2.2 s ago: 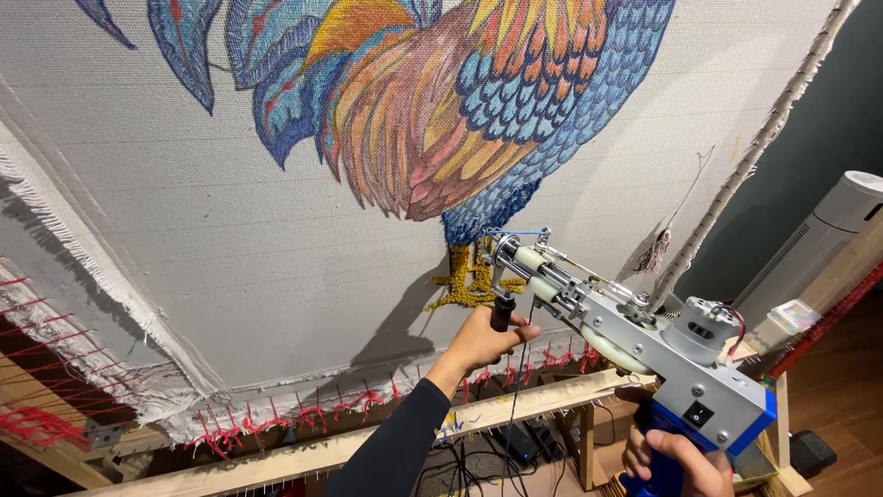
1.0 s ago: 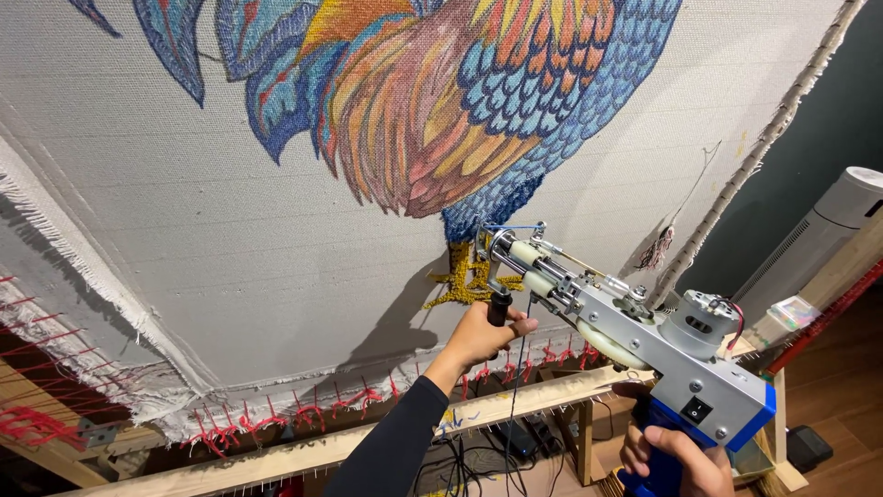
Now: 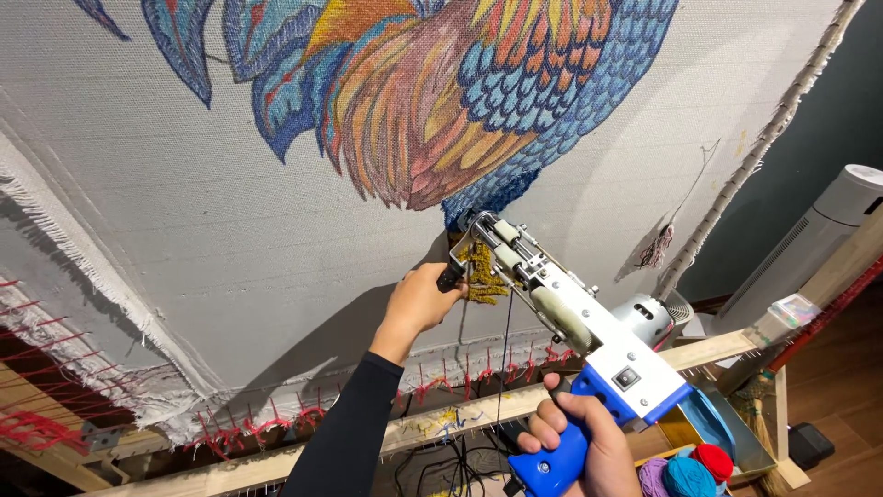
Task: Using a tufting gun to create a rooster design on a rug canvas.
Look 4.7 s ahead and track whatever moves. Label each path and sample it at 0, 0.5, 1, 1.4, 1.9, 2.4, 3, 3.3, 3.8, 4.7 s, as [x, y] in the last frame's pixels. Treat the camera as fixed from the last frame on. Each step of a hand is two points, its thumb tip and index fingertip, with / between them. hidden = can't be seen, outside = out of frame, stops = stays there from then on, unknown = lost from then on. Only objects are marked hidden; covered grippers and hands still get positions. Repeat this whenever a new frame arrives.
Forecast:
silver and blue tufting gun: [593, 329] [593, 325] [591, 322] [590, 322] [593, 324] [605, 328] [686, 342] [681, 340] [664, 338] [663, 342]
left hand: [466, 288]/[459, 281] [470, 281]/[459, 279] [474, 278]/[464, 276] [475, 276]/[468, 275] [484, 274]/[478, 272] [499, 281]/[499, 270] [560, 305]/[557, 311] [550, 304]/[558, 306] [536, 317]/[542, 323] [539, 310]/[543, 312]
right hand: [564, 396]/[547, 379] [565, 391]/[549, 377] [563, 391]/[549, 374] [562, 391]/[549, 375] [571, 393]/[567, 375] [598, 401]/[599, 395] [699, 433]/[681, 400] [700, 431]/[675, 396] [681, 429]/[666, 399] [681, 431]/[665, 403]

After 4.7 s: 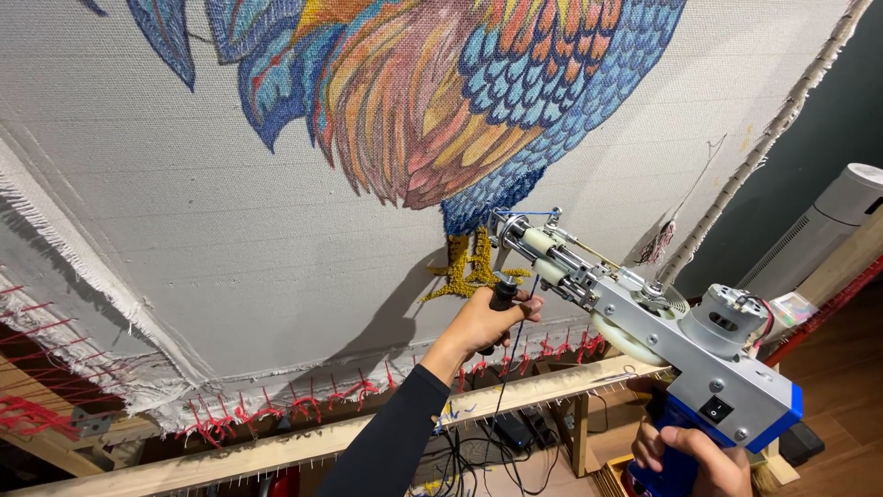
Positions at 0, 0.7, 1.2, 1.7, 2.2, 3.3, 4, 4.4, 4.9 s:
silver and blue tufting gun: [658, 340] [644, 340] [647, 341] [648, 341] [656, 339] [631, 335] [597, 322] [563, 319] [569, 315]
left hand: [534, 305]/[537, 307] [519, 306]/[523, 309] [517, 307]/[525, 309] [519, 308]/[524, 311] [524, 303]/[530, 304] [495, 310]/[506, 308] [466, 297]/[467, 295] [435, 270]/[416, 276] [441, 267]/[421, 271]
right hand: [674, 429]/[658, 401] [661, 431]/[651, 410] [663, 433]/[656, 407] [662, 428]/[655, 395] [671, 434]/[664, 406] [648, 425]/[630, 396] [592, 419]/[556, 379] [532, 396]/[514, 376] [538, 393]/[524, 373]

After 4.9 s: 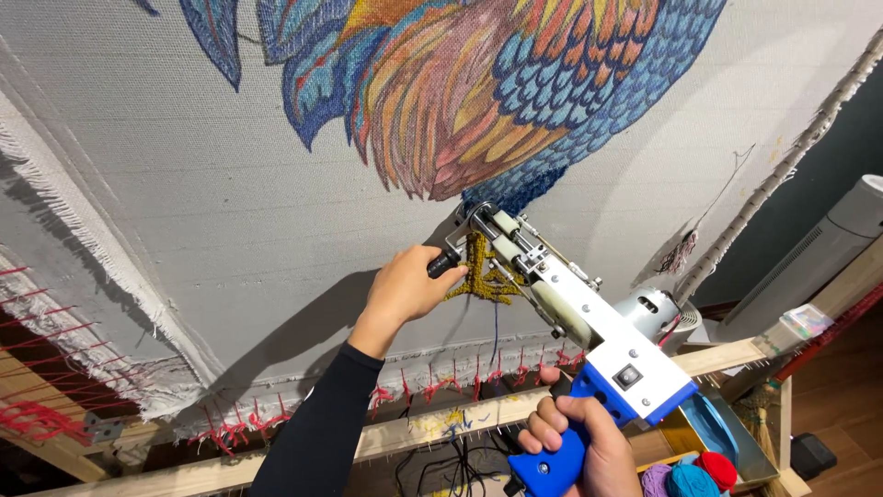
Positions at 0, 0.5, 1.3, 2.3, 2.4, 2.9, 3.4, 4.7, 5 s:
silver and blue tufting gun: [596, 323] [594, 326] [597, 329] [705, 359] [708, 359] [696, 352] [672, 346] [600, 322] [602, 317]
left hand: [465, 271]/[444, 275] [469, 270]/[447, 280] [477, 266]/[457, 280] [559, 302]/[564, 310] [556, 302]/[561, 309] [536, 309]/[545, 311] [526, 316]/[532, 321] [478, 274]/[466, 281] [480, 269]/[459, 286]

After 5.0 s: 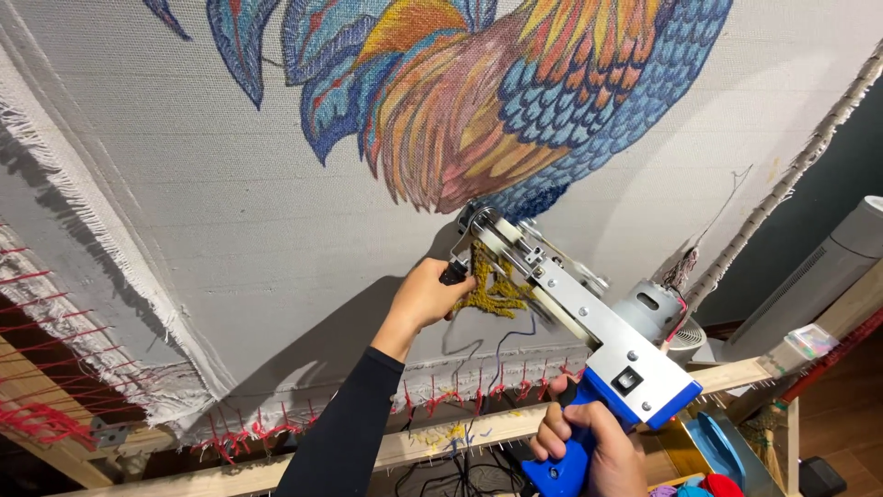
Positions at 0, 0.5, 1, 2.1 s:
silver and blue tufting gun: [597, 329] [602, 325] [611, 328] [704, 358]
left hand: [479, 280]/[459, 296] [484, 277]/[469, 294] [495, 275]/[490, 288] [574, 306]/[574, 310]
right hand: [575, 409]/[556, 386] [581, 408]/[563, 381] [593, 408]/[580, 384] [714, 462]/[679, 414]

